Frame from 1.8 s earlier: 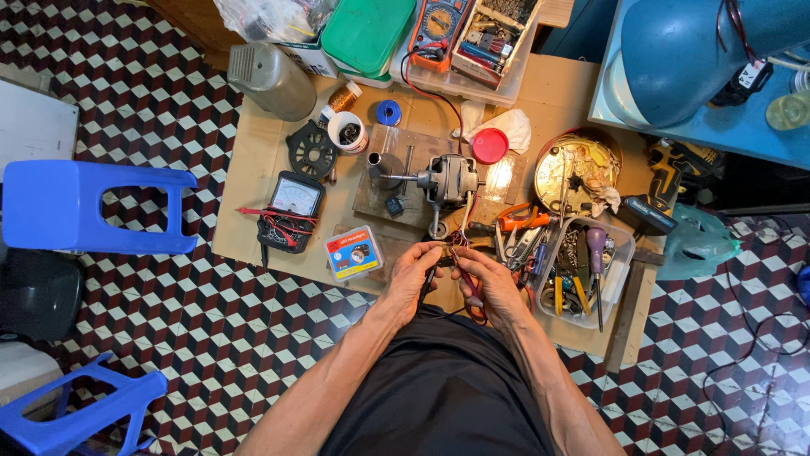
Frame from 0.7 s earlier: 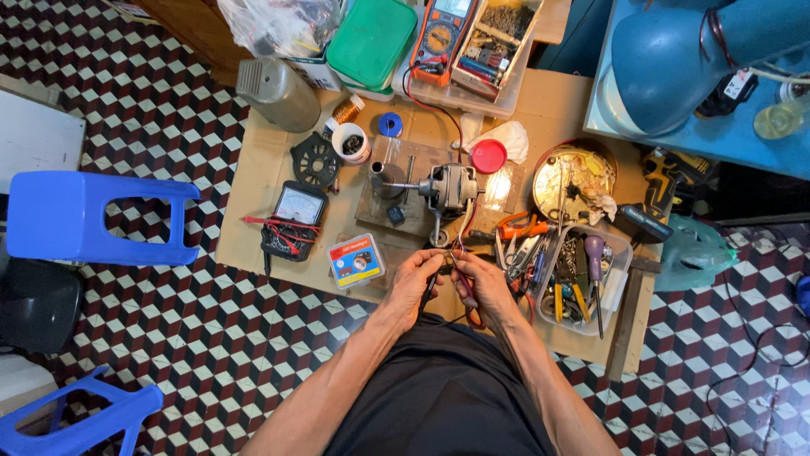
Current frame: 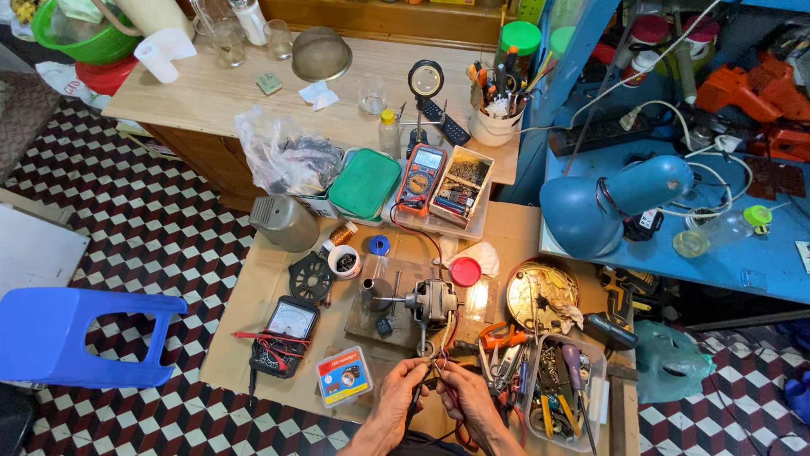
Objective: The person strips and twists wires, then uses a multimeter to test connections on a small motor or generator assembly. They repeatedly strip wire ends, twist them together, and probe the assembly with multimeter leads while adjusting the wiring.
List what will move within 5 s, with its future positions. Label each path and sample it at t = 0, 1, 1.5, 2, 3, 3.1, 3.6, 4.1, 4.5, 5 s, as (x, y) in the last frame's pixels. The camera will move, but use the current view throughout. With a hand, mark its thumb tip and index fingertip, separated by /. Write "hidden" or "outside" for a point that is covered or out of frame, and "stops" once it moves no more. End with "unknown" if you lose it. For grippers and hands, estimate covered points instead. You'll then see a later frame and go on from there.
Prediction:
red multimeter probe: (452, 394) (471, 401) (465, 397) (465, 396) (467, 400) (470, 399) (470, 385) (470, 377) (483, 383) (479, 411)
bundle of motor lead wires: (438, 355) (444, 366) (448, 362) (448, 361) (447, 365) (448, 364) (445, 360) (446, 358) (455, 353) (452, 362)
right hand: (444, 367)/(432, 360) (467, 378)/(459, 364) (468, 379)/(455, 364) (470, 375)/(457, 360) (471, 381)/(461, 362) (470, 378)/(462, 360) (469, 366)/(462, 350) (472, 357)/(464, 343) (481, 360)/(474, 346) (475, 388)/(467, 374)

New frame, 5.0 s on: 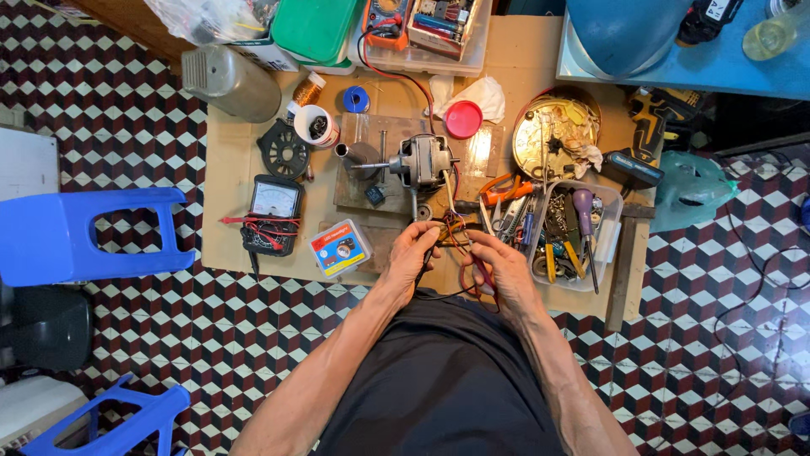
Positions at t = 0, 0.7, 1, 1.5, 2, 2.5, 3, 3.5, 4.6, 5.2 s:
red multimeter probe: (481, 267) (473, 260) (473, 261) (470, 261) (471, 259) (472, 259) (472, 255) (475, 248) (475, 237) (480, 211)
bundle of motor lead wires: (452, 225) (451, 225) (450, 225) (449, 228) (450, 227) (448, 225) (447, 223) (447, 215) (452, 208) (451, 210)
left hand: (434, 230)/(440, 227) (432, 229)/(437, 225) (431, 229)/(437, 225) (432, 229)/(438, 227) (432, 227)/(437, 224) (427, 232)/(431, 227) (434, 220)/(435, 227) (451, 208)/(441, 214) (455, 218)/(454, 205) (449, 212)/(446, 200)
right hand: (476, 248)/(468, 235) (470, 243)/(459, 232) (470, 245)/(460, 232) (466, 244)/(455, 232) (469, 240)/(456, 232) (471, 244)/(460, 232) (470, 243)/(462, 228) (474, 237)/(466, 217) (467, 233)/(458, 215) (462, 207)/(464, 202)

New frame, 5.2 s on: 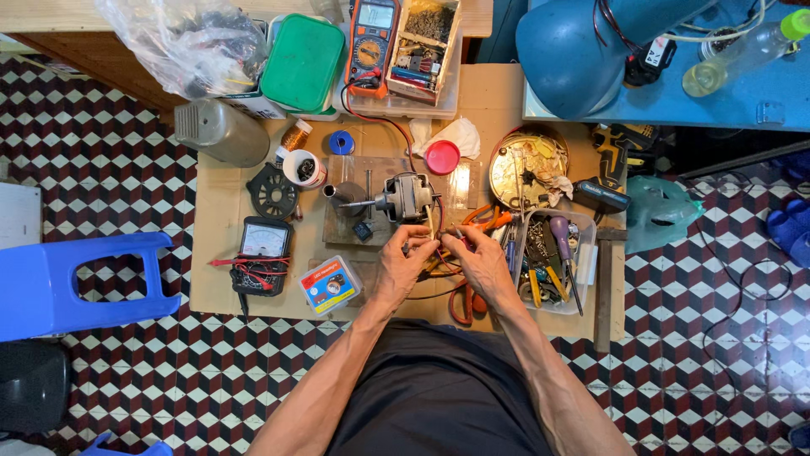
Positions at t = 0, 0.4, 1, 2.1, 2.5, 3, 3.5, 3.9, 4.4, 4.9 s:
red multimeter probe: (464, 241) (459, 239) (462, 257) (471, 257) (478, 260) stops
black multimeter probe: hidden hidden hidden hidden (404, 289) (415, 305) (420, 300) stops
left hand: (435, 243)/(431, 232) (435, 246)/(432, 243) (438, 241)/(435, 240) (440, 240)/(437, 237) (402, 255)/(423, 267) (422, 276)/(424, 261) (429, 268)/(430, 258) (424, 266)/(427, 258) (428, 268)/(429, 260) (428, 271)/(430, 262)
right hand: (447, 238)/(449, 233) (438, 242)/(444, 240) (454, 243)/(448, 228) (458, 234)/(449, 228) (471, 235)/(463, 227) stops

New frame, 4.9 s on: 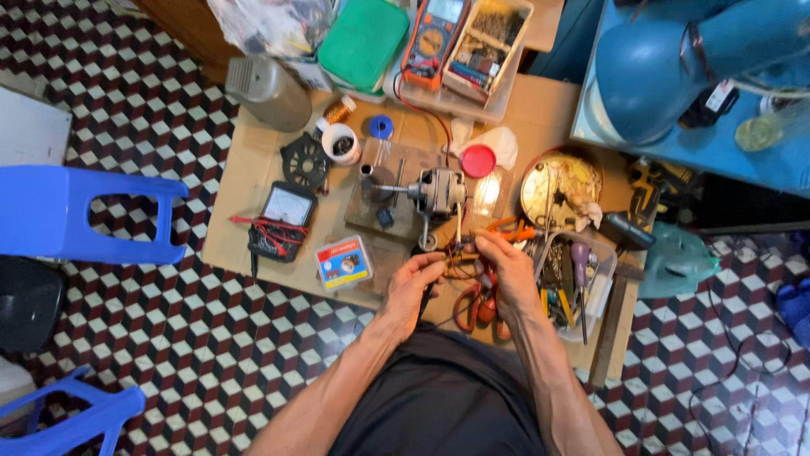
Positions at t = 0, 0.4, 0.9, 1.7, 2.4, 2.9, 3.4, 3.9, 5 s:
red multimeter probe: (489, 270) (486, 269) (482, 271) (488, 273) (486, 272) (484, 276) (479, 274) (484, 278) (486, 290)
black multimeter probe: (428, 294) (422, 287) (417, 287) (425, 286) (420, 285) (413, 288) (410, 288) (421, 292) hidden
left hand: (439, 269)/(442, 260) (437, 260)/(439, 254) (433, 262)/(435, 256) (440, 259)/(442, 254) (435, 260)/(438, 252) (428, 262)/(431, 254) (425, 259)/(427, 251) (438, 240)/(447, 244) (449, 240)/(446, 235)

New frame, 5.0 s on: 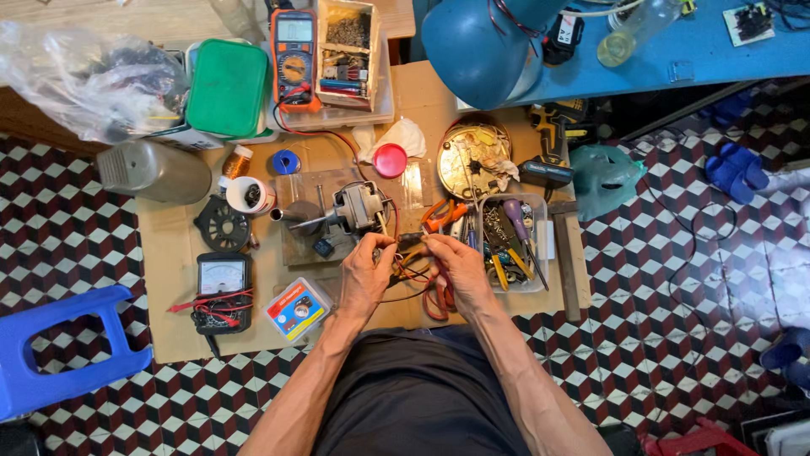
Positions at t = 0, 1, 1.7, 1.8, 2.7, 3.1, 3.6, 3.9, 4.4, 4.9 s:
yellow-handled pliers: (506, 260) (522, 237) (434, 255) (432, 255) (433, 256) (436, 256) (428, 256) stops
red multimeter probe: (444, 281) (446, 320) stops
left hand: (394, 248)/(390, 244) (409, 237)/(404, 234) (408, 239)/(408, 237) (407, 242)/(406, 238) (405, 240)/(405, 238) stops
right hand: (435, 244)/(425, 239) (515, 238)/(523, 231) (440, 269)/(448, 249) (433, 266)/(444, 250) (436, 269)/(444, 249) (436, 270)/(449, 253) (428, 268)/(439, 252) (427, 271)/(439, 251) (439, 272)/(442, 252) (437, 271)/(444, 257)

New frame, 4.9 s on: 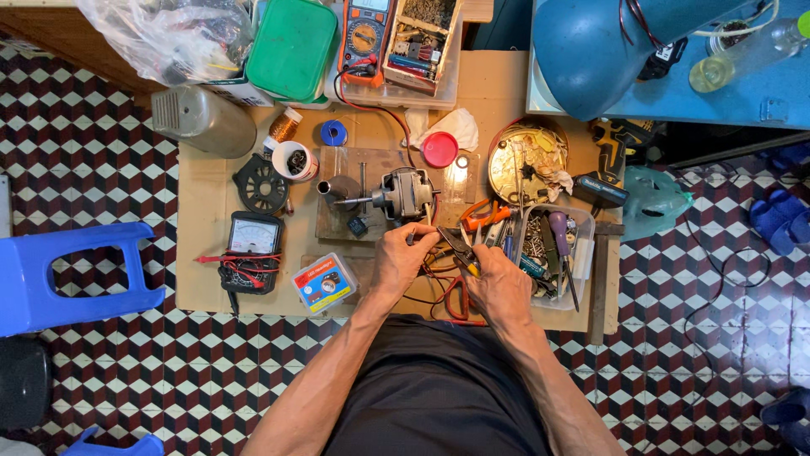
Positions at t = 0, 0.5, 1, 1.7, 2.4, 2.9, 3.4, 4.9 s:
yellow-handled pliers: (462, 255) (463, 253) (471, 250) (525, 229) (529, 250) (543, 247) (516, 251) (477, 249)
left hand: (434, 234)/(434, 231) (439, 235)/(435, 230) (441, 228)/(440, 224) (442, 233)/(439, 227) (435, 233)/(435, 228) (416, 224)/(422, 230) (429, 259)/(424, 246) (436, 234)/(435, 230)
right hand: (465, 271)/(476, 258) (471, 273)/(478, 253) (468, 256)/(468, 256) (507, 242)/(501, 240) (517, 263)/(517, 272) (532, 255)/(544, 262) (497, 262)/(494, 271) (465, 250)/(476, 251)

